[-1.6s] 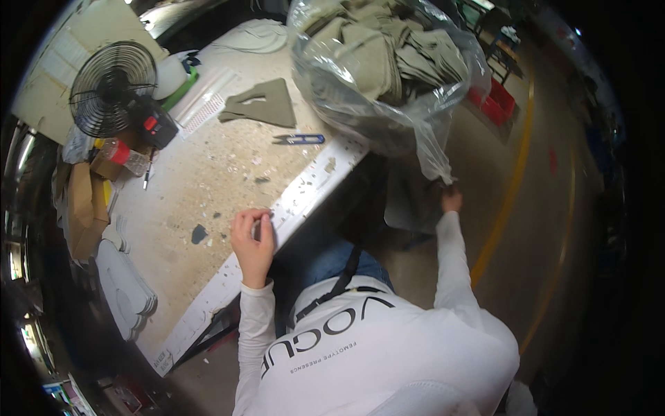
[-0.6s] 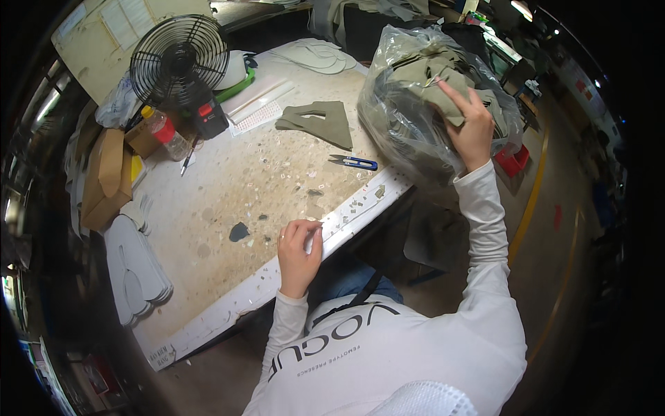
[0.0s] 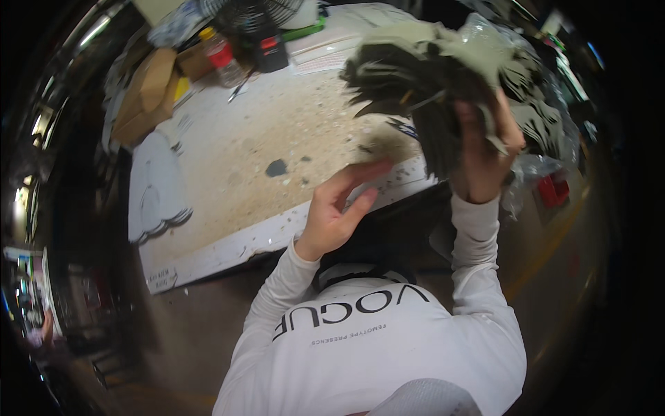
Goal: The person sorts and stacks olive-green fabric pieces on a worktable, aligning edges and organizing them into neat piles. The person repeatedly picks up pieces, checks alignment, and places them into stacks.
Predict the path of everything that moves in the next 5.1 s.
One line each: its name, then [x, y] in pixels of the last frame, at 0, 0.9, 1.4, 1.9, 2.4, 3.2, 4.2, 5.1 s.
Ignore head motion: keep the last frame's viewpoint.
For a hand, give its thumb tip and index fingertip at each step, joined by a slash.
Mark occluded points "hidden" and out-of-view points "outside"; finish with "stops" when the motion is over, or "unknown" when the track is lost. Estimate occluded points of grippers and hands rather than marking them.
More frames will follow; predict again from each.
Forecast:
stack of short olive fabric pieces: [431, 83] [226, 115] [248, 119] [231, 121] [234, 122] [243, 122] [234, 123] [241, 109]
thin pale tie string: hidden hidden [212, 99] [191, 108] [202, 106] [218, 99] [280, 56] [263, 86]
left hand: [371, 192]/[374, 164] [254, 130]/[223, 109] [232, 115]/[244, 113] [231, 117]/[229, 117] [239, 120]/[230, 117] [247, 124]/[230, 115] [213, 129]/[220, 121] [195, 127]/[187, 125]
right hand: [453, 96]/[469, 71] [239, 114]/[236, 94] [254, 84]/[249, 77] [238, 109]/[238, 100] [241, 116]/[246, 109] [250, 90]/[251, 92] [309, 55]/[303, 54] [241, 104]/[242, 85]

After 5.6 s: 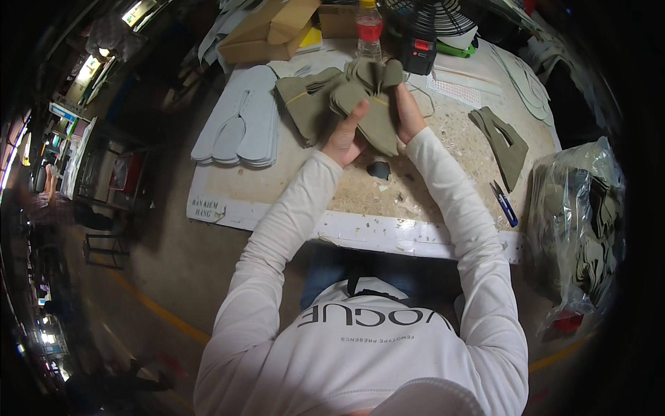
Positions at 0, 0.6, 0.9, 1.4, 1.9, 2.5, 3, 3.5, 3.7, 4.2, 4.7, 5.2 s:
stack of short olive fabric pieces: [369, 102] [343, 99] [351, 101] [344, 98] [376, 102] [309, 87] [337, 93] [361, 105] [355, 107] [348, 108] [356, 99] [384, 103]
stack of short olive fabric pieces: hidden hidden hidden hidden hidden hidden hidden hidden hidden [369, 94] [417, 100] [427, 101]
thin pale tie string: [428, 102] [428, 102] [428, 102] [428, 102] [428, 102] [428, 102] [428, 102] [412, 79] [442, 111] [442, 111] hidden hidden
yellow rubber band: [379, 101] [354, 92] [364, 91] [361, 84] [387, 71] [400, 138] hidden hidden hidden hidden hidden hidden
left hand: [363, 100]/[380, 101] [353, 102]/[366, 95] [364, 114]/[376, 102] [336, 94]/[357, 94] [334, 109]/[365, 115] [316, 88]/[325, 72] [312, 87]/[344, 77] [323, 89]/[359, 83] [315, 91]/[361, 86] [317, 91]/[362, 84] [343, 91]/[338, 74] [379, 105]/[369, 94]
right hand: [390, 73]/[375, 77] [369, 102]/[367, 93] [378, 94]/[379, 88] [377, 84]/[370, 90] [387, 74]/[379, 76] [393, 122]/[400, 124] [406, 94]/[409, 85] [425, 79]/[428, 68] [360, 109]/[361, 85] [368, 103]/[360, 82] [427, 110]/[430, 96] [432, 111]/[438, 98]

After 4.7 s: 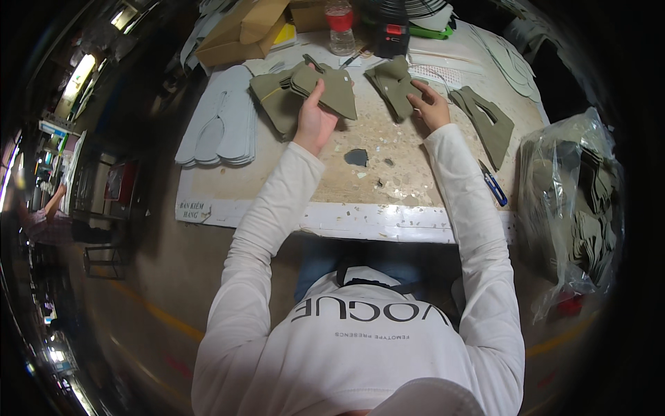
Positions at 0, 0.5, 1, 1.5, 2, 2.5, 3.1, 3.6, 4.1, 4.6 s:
stack of short olive fabric pieces: [327, 89] [358, 91] [365, 87] [361, 92] stops
stack of short olive fabric pieces: [393, 85] [405, 85] stops
stack of long olive fabric pieces: [274, 98] [274, 98] [274, 98] [274, 98] [289, 94] [315, 150] [337, 153] [355, 212] [250, 169] [305, 171]
yellow rubber band: [270, 94] [270, 94] [270, 94] [273, 89] [275, 84] [324, 155] [359, 178] [393, 192] [396, 163] hidden
left hand: [316, 82]/[311, 67] [354, 93]/[344, 84] [358, 90]/[341, 78] [311, 82]/[295, 76] [286, 89]/[278, 89] [334, 165]/[314, 148] [367, 185]/[351, 148] [351, 223]/[364, 204] [238, 178]/[254, 150] [307, 177]/[311, 157]
right hand: [406, 95]/[408, 81] [411, 95]/[418, 82] [410, 96]/[420, 83] [408, 99]/[424, 75] [395, 108]/[395, 92] [371, 158]/[367, 149] [363, 185]/[366, 177] [392, 156]/[395, 162] [399, 158]/[409, 157] [337, 185]/[333, 151]

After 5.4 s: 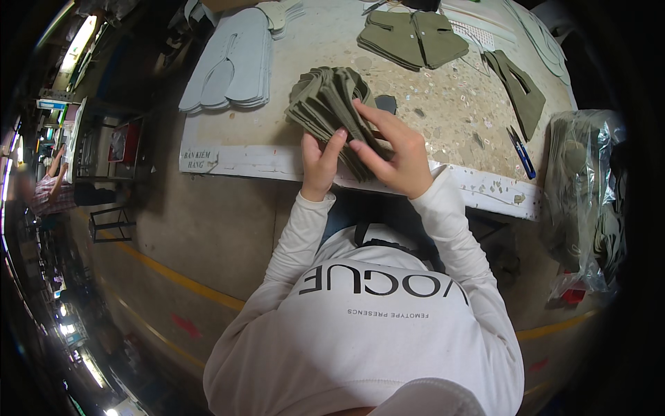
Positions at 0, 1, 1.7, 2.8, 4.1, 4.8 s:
stack of long olive fabric pieces: [330, 109] [270, 127] [199, 163] [361, 86] [367, 82] [367, 82]
stack of long olive fabric pieces: hidden [428, 94] [315, 84] stops
long forked olive fabric piece: hidden hidden hidden hidden [323, 59] [402, 135]
long forked olive fabric piece: hidden hidden hidden hidden [449, 73] [451, 156]
left hand: [339, 131]/[335, 111] [237, 127]/[257, 101] [179, 166]/[185, 137] [337, 92]/[328, 68] [315, 59]/[312, 53] [420, 182]/[424, 161]
right hand: [360, 139]/[358, 103] [440, 79]/[426, 61] [333, 95]/[331, 75] [425, 62]/[430, 40] [475, 51]/[472, 43] [446, 200]/[445, 182]

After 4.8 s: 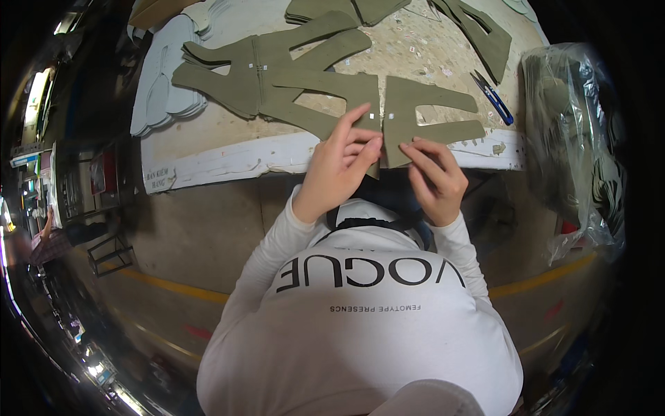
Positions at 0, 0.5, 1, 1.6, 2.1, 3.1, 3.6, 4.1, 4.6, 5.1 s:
long forked olive fabric piece: [348, 104] [353, 100] [355, 106] [356, 108] [354, 119] stops
short notched olive fabric piece: hidden hidden hidden hidden hidden outside outside outside outside [289, 26]
short notched olive fabric piece: hidden hidden hidden hidden hidden outside [462, 60] [458, 77] [457, 83] [454, 88]
left hand: [378, 150]/[379, 126] [399, 150]/[396, 107] [355, 177]/[368, 144] [367, 173]/[377, 160] [307, 3]/outside outside [303, 2]/outside [300, 11]/[285, 8] outside [271, 42]/[273, 25]
right hand: [413, 164]/[407, 145] [468, 121]/[435, 101] [450, 145]/[464, 116] [408, 176]/[403, 162] outside outside [477, 40]/[478, 31] [479, 63]/[479, 54] [480, 76]/[474, 63] [469, 98]/[472, 70]

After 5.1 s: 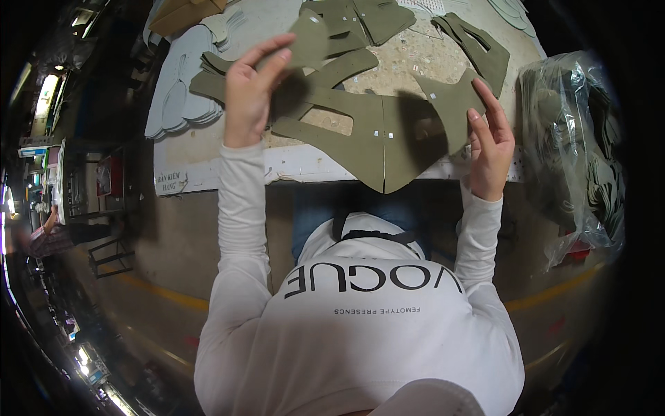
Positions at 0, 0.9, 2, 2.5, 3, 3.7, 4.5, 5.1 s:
long forked olive fabric piece: [361, 132] [361, 132] [361, 132] [361, 132] [361, 132] [404, 166] [461, 147] [416, 151]
long forked olive fabric piece: [407, 135] [407, 135] [407, 135] [444, 135] [346, 107] [364, 152] [377, 161] [322, 178]
short notched olive fabric piece: [303, 44] [359, 127] [362, 134] [354, 108] [354, 108] [404, 135] [466, 140] hidden
short notched olive fabric piece: [453, 104] [407, 132] [402, 138] [405, 125] [306, 135] [314, 139] [326, 149] [321, 148]
left hand: [287, 58]/[289, 42] [360, 168]/[356, 144] [365, 176]/[360, 148] [378, 133]/[385, 122] [294, 137]/[302, 105] [301, 148]/[303, 115] [302, 154]/[300, 138] [301, 151]/[304, 135]
right hand: [467, 113]/[470, 87] [411, 174]/[413, 156] [403, 182]/[412, 149] [419, 171]/[417, 152] [402, 172]/[408, 135] [424, 158]/[439, 106] [483, 143]/[466, 95] [427, 147]/[422, 116]

